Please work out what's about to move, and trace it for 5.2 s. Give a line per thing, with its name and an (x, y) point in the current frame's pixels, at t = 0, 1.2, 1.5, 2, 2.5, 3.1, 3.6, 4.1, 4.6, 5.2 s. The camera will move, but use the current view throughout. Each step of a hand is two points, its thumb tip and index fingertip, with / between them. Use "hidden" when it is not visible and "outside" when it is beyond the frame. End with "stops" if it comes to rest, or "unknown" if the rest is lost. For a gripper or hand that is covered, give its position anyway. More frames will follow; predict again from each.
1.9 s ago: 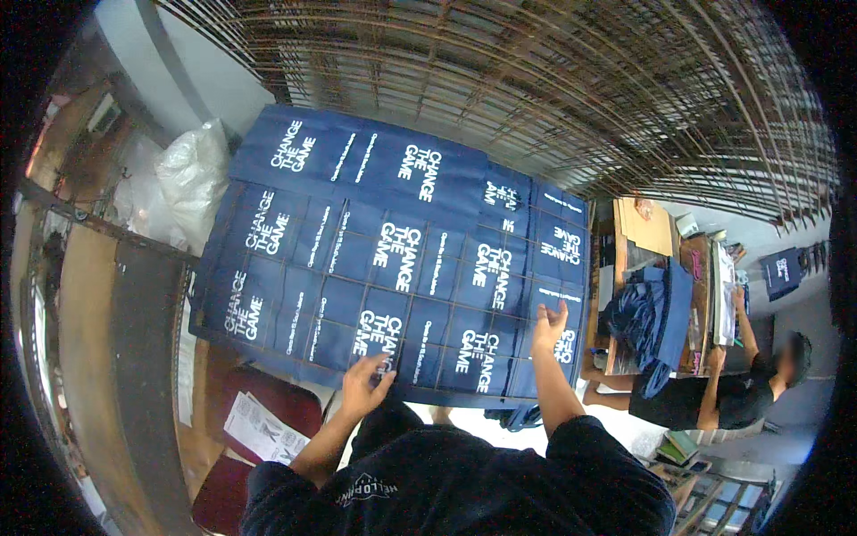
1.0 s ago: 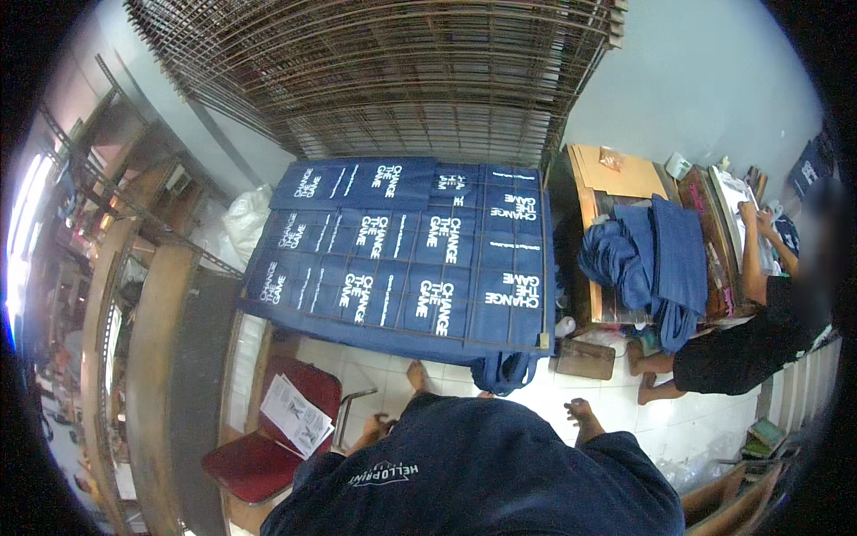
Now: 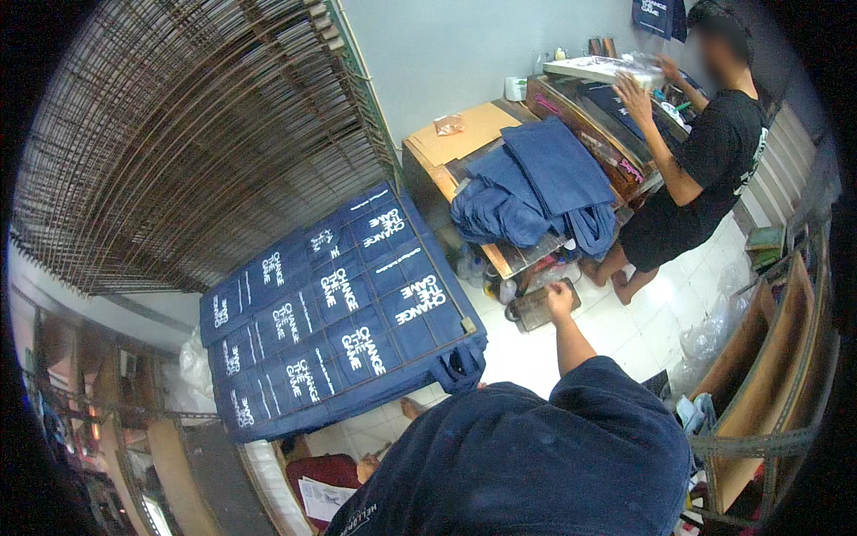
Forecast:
navy printed tote bag: hidden (376, 210) (298, 277) (309, 242) (315, 238) stops
left hand: (374, 449)/(379, 454) (377, 342)/(424, 339) (324, 322)/(342, 309) (287, 296)/(281, 305) (306, 376)/(300, 376) (311, 385)/(305, 383) (333, 425)/(331, 425) (341, 414)/(336, 412) (386, 447)/(375, 446) (368, 439)/(366, 435)
right hand: (547, 286)/(553, 283) (483, 192)/(490, 191) (404, 235)/(415, 221) (379, 225)/(385, 219) (383, 225)/(390, 218) (390, 220)/(415, 209) (383, 207)/(398, 196) (412, 225)/(418, 216) (460, 228)/(465, 217) (559, 251)/(566, 248)

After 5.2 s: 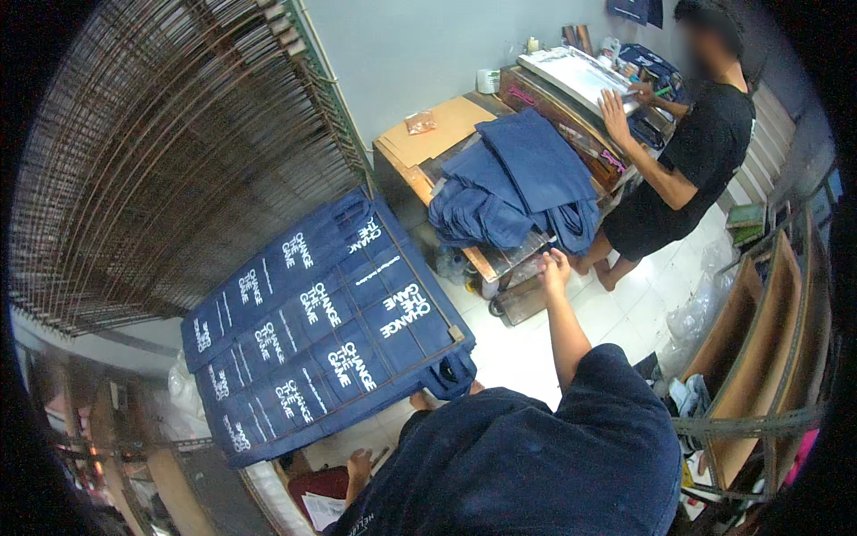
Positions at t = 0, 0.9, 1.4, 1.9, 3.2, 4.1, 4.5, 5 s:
navy printed tote bag: hidden (518, 138) (476, 167) (320, 324) (168, 387) (213, 382) stops
left hand: (367, 451)/(364, 446) (370, 470)/(368, 474) (375, 417)/(362, 410) (244, 355)/(225, 321) (157, 409)/(157, 406) (219, 415)/(213, 419) stops
right hand: (543, 250)/(550, 246) (567, 190)/(536, 198) (470, 165)/(470, 163) (291, 289)/(278, 273) (219, 381)/(223, 365) (257, 380)/(259, 363) (276, 366)/(276, 350) (307, 356)/(309, 341)

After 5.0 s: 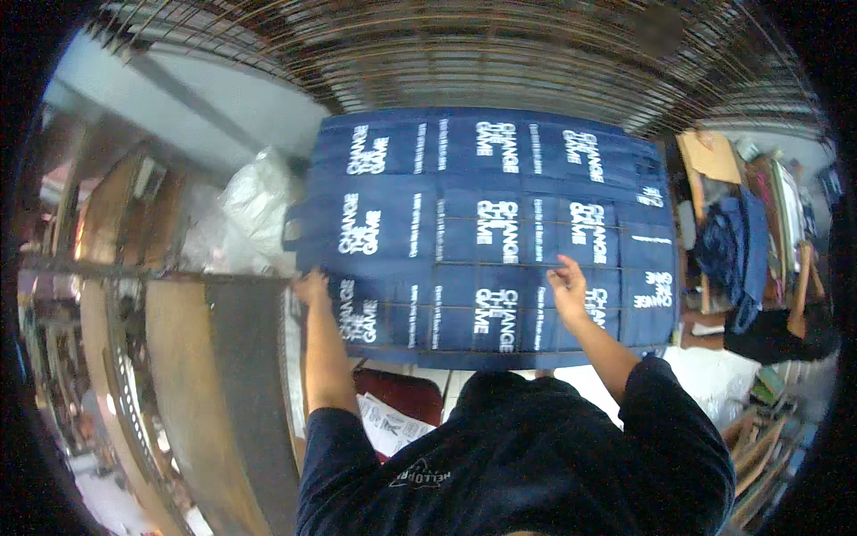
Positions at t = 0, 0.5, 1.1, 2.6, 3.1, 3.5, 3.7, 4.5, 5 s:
navy printed tote bag: hidden hidden (798, 254) (515, 215) (505, 225) stops
left hand: (321, 263)/(305, 264) (381, 307)/(353, 303) (487, 370)/(476, 354) (443, 261)/(428, 244) (430, 262)/(428, 251) (429, 261)/(426, 250) (424, 262)/(419, 250) (536, 316)/(538, 297) (589, 355)/(594, 338)
right hand: (552, 274)/(562, 258) (682, 297)/(691, 294) (767, 317)/(750, 304) (580, 244)/(586, 236) (567, 255)/(578, 250) (563, 257)/(578, 252) (563, 260)/(582, 257) (677, 353)/(682, 359) (699, 340)/(701, 346)

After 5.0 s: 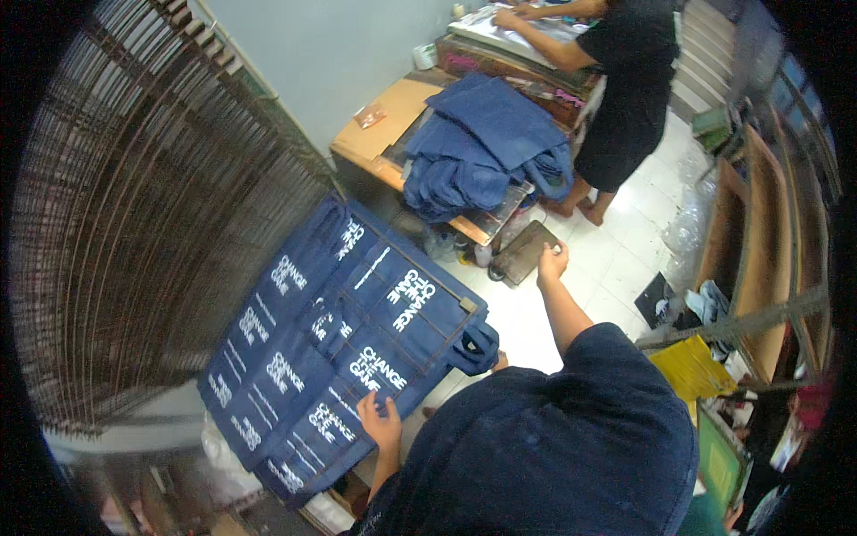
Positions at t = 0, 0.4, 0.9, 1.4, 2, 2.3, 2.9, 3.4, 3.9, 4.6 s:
navy printed tote bag: hidden hidden hidden (544, 41) (481, 136) (401, 236) (313, 321) (323, 319) stops
left hand: (388, 401)/(374, 391) (406, 437)/(396, 431) (408, 460)/(398, 458) (392, 454)/(380, 451) (415, 415)/(404, 412) (379, 362)/(422, 330) (310, 379)/(302, 373) (319, 370)/(309, 367) (320, 371)/(312, 368) (331, 406)/(323, 402)
right hand: (543, 244)/(557, 242) (533, 237)/(545, 230) (520, 230)/(534, 222) (560, 148)/(554, 155) (505, 160)/(503, 161) (462, 207)/(465, 189) (380, 272)/(374, 262) (390, 289)/(394, 272) (400, 288)/(407, 273) (456, 279)/(468, 263)

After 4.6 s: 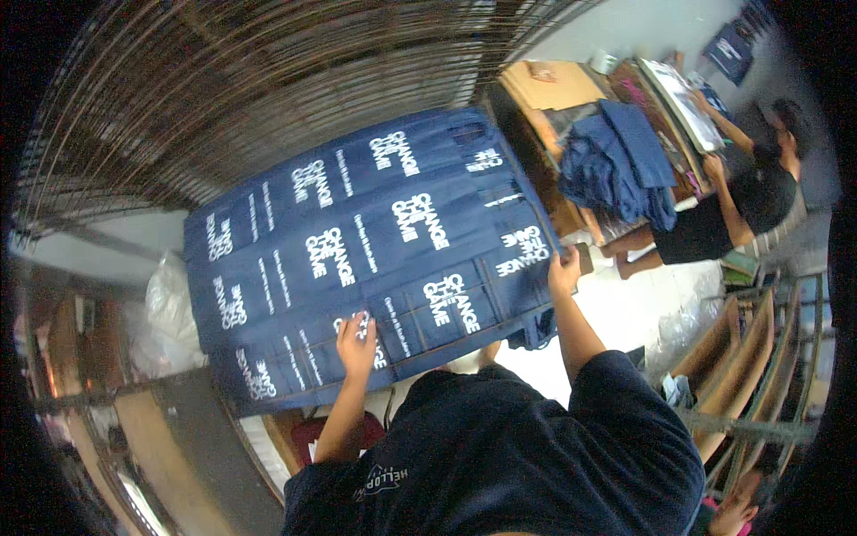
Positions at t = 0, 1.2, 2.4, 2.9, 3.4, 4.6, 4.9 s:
navy printed tote bag: hidden hidden (695, 127) (610, 138) (530, 188) (210, 393) (252, 389)
left hand: (372, 324)/(363, 315) (494, 337)/(490, 330) (498, 336)/(495, 330) (504, 358)/(494, 351) (528, 311)/(432, 266) (207, 420)/(208, 409) (261, 417)/(254, 414)
right hand: (554, 254)/(568, 246) (604, 249)/(610, 247) (651, 217)/(642, 218) (625, 169)/(622, 171) (653, 192)/(622, 179) (299, 378)/(296, 359) (322, 377)/(321, 357)

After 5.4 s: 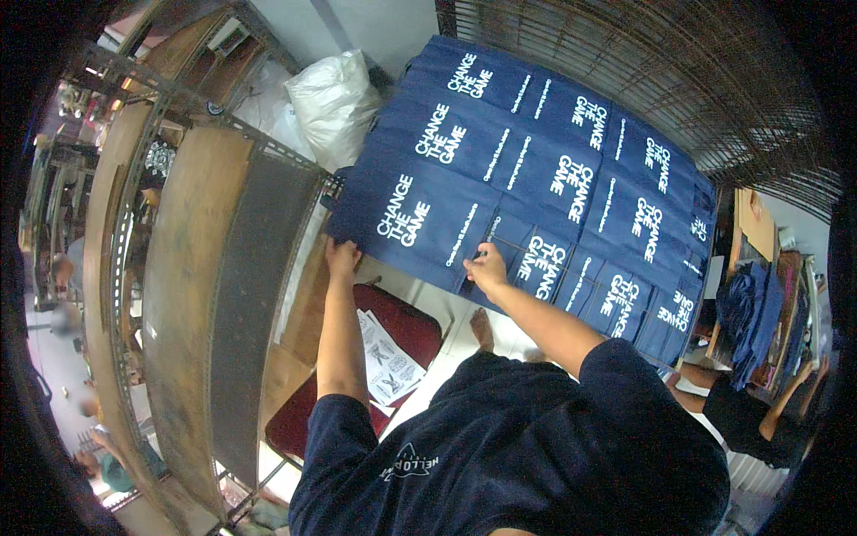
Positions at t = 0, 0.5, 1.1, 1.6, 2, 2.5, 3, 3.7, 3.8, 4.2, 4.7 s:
navy printed tote bag: hidden hidden hidden hidden hidden hidden (801, 354) (758, 315) (754, 312) (661, 372) (561, 267)
left hand: (352, 242)/(339, 231) (352, 242)/(333, 230) (347, 240)/(331, 240) (427, 360)/(418, 347) (450, 322)/(449, 314) (441, 340)/(432, 332) (468, 363)/(462, 354) (585, 359)/(575, 344) (633, 352)/(625, 347) (532, 341)/(571, 327) (467, 272)/(462, 257)
right hand: (466, 262)/(477, 249) (519, 261)/(528, 250) (562, 269)/(570, 260) (632, 299)/(642, 292) (686, 337)/(689, 335) (712, 362)/(711, 363) (752, 378)/(742, 363) (758, 346)/(758, 342) (762, 355)/(763, 348) (704, 375)/(713, 337) (595, 316)/(620, 286)

